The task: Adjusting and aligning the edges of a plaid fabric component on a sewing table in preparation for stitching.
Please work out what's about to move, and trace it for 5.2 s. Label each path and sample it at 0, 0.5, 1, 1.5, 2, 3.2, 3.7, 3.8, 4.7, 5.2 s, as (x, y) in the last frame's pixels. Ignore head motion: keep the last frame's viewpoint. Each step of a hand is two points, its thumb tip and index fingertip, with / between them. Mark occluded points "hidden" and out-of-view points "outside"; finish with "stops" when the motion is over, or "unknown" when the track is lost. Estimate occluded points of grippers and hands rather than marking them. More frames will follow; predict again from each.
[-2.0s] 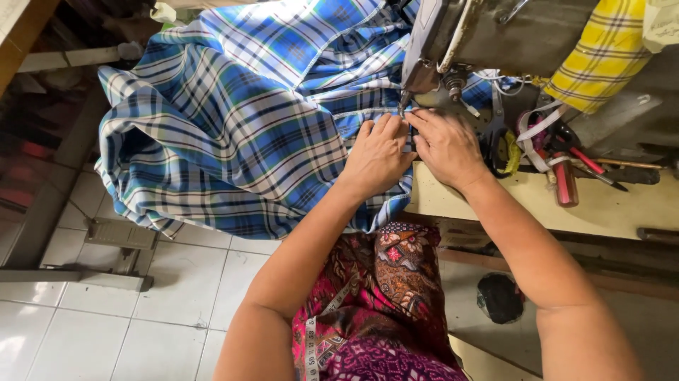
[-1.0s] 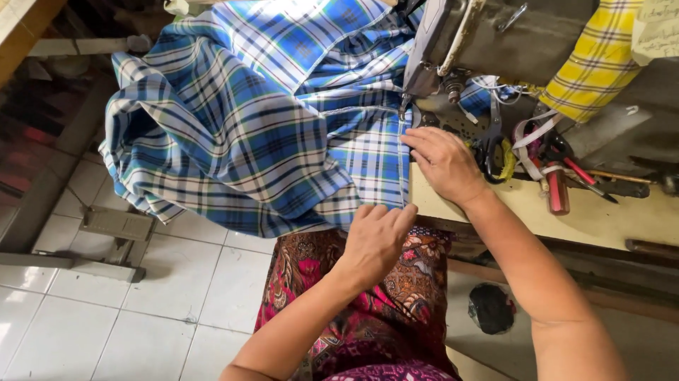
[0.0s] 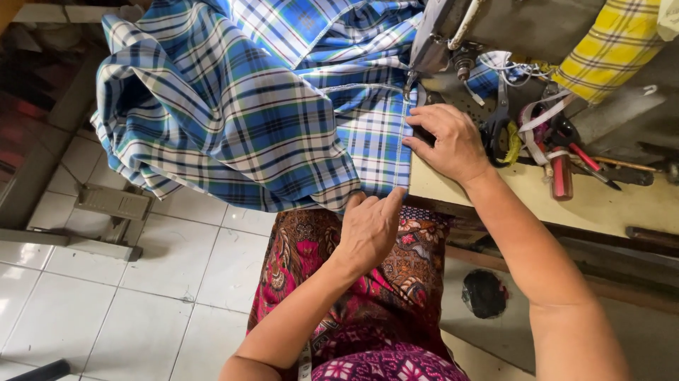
blue plaid fabric garment: (260, 104) (262, 103) (263, 97) (262, 92) (261, 91) (266, 96) (267, 93) (267, 94) (270, 93) (272, 82)
left hand: (392, 211)/(403, 190) (388, 214)/(401, 183) (403, 209)/(403, 186) (407, 207)/(402, 179) (403, 185)/(404, 161) (393, 191)/(401, 176) (394, 188)/(393, 159) (392, 187)/(392, 163) (395, 192)/(403, 171) (402, 190)/(406, 166)
right hand: (403, 138)/(406, 121) (398, 150)/(407, 121) (398, 150)/(407, 121) (398, 145)/(406, 116) (398, 139)/(404, 114) (403, 135)/(406, 110) (402, 143)/(409, 112) (401, 144)/(409, 112) (400, 156)/(407, 120) (404, 154)/(408, 117)

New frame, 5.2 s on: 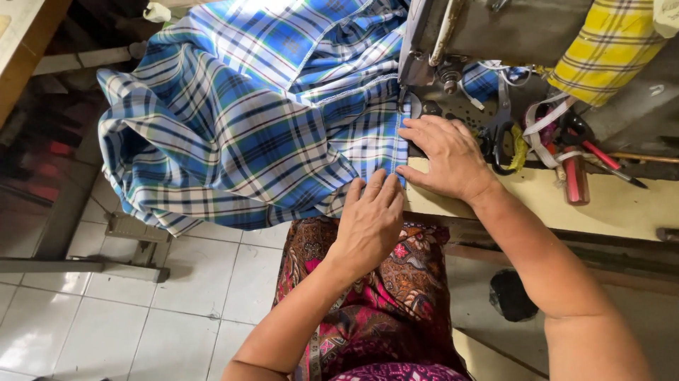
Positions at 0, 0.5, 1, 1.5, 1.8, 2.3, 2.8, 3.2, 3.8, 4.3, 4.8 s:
blue plaid fabric garment: (259, 114) (256, 111) (253, 114) (254, 117) (232, 124) (236, 158) (263, 158) (268, 194) (256, 164) (246, 171) (246, 161)
left hand: (398, 209)/(400, 185) (400, 190)/(400, 168) (404, 171)/(402, 151) (404, 170)/(406, 144) (317, 269)/(326, 250) (99, 251)/(38, 182) (158, 217)/(140, 138) (96, 148)/(98, 149) (105, 160)/(111, 138) (231, 110)/(239, 97) (208, 140)/(212, 125)
right hand: (399, 170)/(400, 133) (399, 155)/(399, 132) (405, 144)/(398, 126) (408, 145)/(397, 128) (339, 139)/(328, 112) (302, 283)/(278, 281) (305, 258)/(302, 227) (374, 254)/(361, 242) (280, 309)/(264, 297) (280, 323)/(285, 315) (341, 257)/(344, 261)

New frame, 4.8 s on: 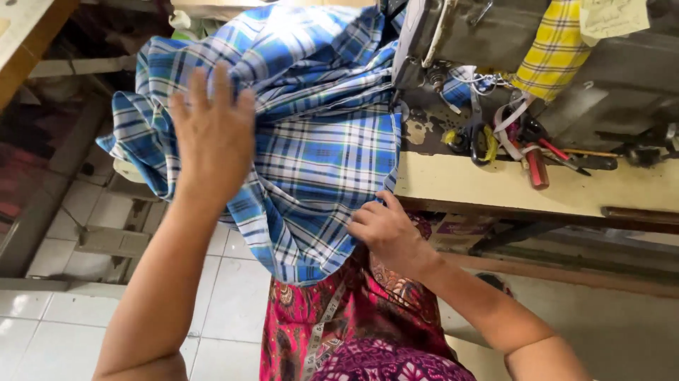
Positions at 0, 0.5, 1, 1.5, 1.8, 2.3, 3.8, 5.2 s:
blue plaid fabric garment: (276, 132) (276, 120) (268, 125) (270, 131) (268, 134) (267, 134) (268, 114) (274, 119)
left hand: (244, 111)/(247, 99) (315, 141)/(302, 117) (373, 192)/(377, 170) (382, 197)/(389, 176) (384, 200)/(389, 181) (383, 200)/(390, 180) (388, 186)/(397, 159) (408, 199)/(393, 165)
right hand: (356, 224)/(359, 228) (348, 238)/(352, 241) (355, 275)/(342, 276) (393, 121)/(393, 116) (391, 128)/(397, 120) (387, 160)/(396, 135) (391, 143)/(395, 121) (397, 135)/(396, 131)

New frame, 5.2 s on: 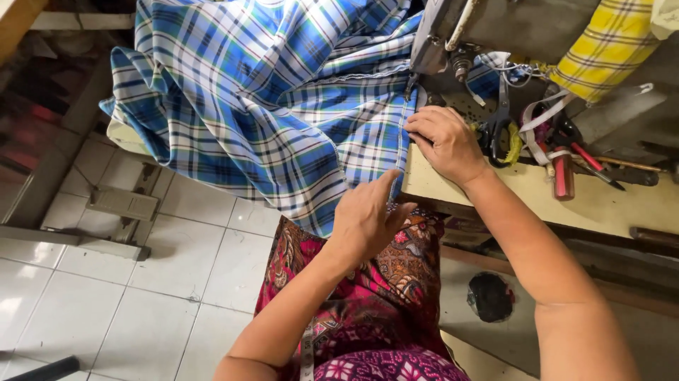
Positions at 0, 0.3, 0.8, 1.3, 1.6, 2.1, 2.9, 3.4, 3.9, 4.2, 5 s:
blue plaid fabric garment: (271, 106) (273, 109) (272, 116) (271, 103) (269, 94) (274, 94) (271, 82) (271, 83) (244, 80) (265, 110) (268, 104)
left hand: (409, 209)/(397, 170) (385, 210)/(393, 186) (383, 216)/(397, 190) (404, 217)/(403, 191) (397, 216)/(401, 190) (399, 198)/(407, 173) (405, 157)/(411, 135) outside/(418, 373) unknown
right hand: (407, 133)/(406, 130) (404, 135)/(403, 130) (396, 163)/(404, 140) (394, 185)/(403, 146) (395, 182)/(403, 141) (403, 168)/(407, 126) (410, 129)/(406, 107) (376, 118)/(366, 107) (284, 133)/(283, 94) (330, 249)/(300, 253) (333, 271)/(319, 267)

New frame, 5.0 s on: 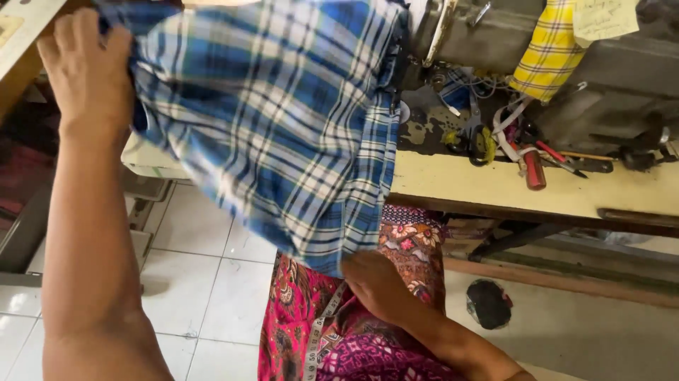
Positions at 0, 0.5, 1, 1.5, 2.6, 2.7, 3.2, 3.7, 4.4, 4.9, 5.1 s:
blue plaid fabric garment: (281, 122) (261, 142) (255, 148) (259, 140) (253, 142) (253, 142) (257, 134) (256, 125) (253, 118) (260, 118) (263, 123)
left hand: (114, 63)/(112, 44) (354, 158)/(380, 124) (338, 152)/(339, 141) (384, 195)/(387, 177) (380, 213)/(390, 193) (383, 216)/(392, 197) (350, 127)/(344, 105) (380, 165)/(382, 139) (379, 137)/(380, 112) (396, 191)/(391, 163) (394, 202)/(388, 170)
right hand: (346, 269)/(334, 266) (335, 271)/(328, 271) (335, 278)/(332, 277) (375, 274)/(368, 263) (386, 163)/(393, 148) (385, 180)/(392, 156) (386, 186)/(389, 159) (387, 181)/(389, 154) (387, 150)/(388, 126) stops

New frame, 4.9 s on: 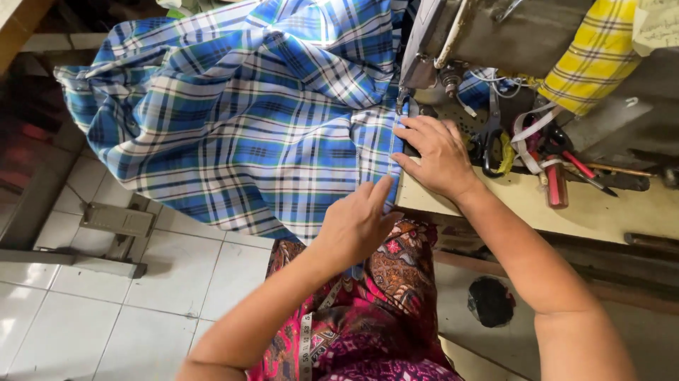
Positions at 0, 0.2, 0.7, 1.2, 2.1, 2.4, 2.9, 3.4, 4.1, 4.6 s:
left hand: (393, 211)/(389, 180) (391, 222)/(386, 187) (385, 221)/(389, 197) (385, 212)/(391, 190) (393, 174)/(396, 151) (385, 164)/(385, 141) (307, 199)/(304, 200) (331, 165)/(326, 132) (369, 76)/(387, 48) (352, 68)/(347, 56)
right hand: (392, 157)/(394, 129) (393, 159)/(394, 135) (385, 187)/(390, 157) (390, 177)/(394, 147) (397, 148)/(396, 124) (397, 144)/(395, 123) (349, 202)/(367, 170) (360, 278)/(373, 277) (333, 317)/(346, 299) (365, 260)/(375, 215)

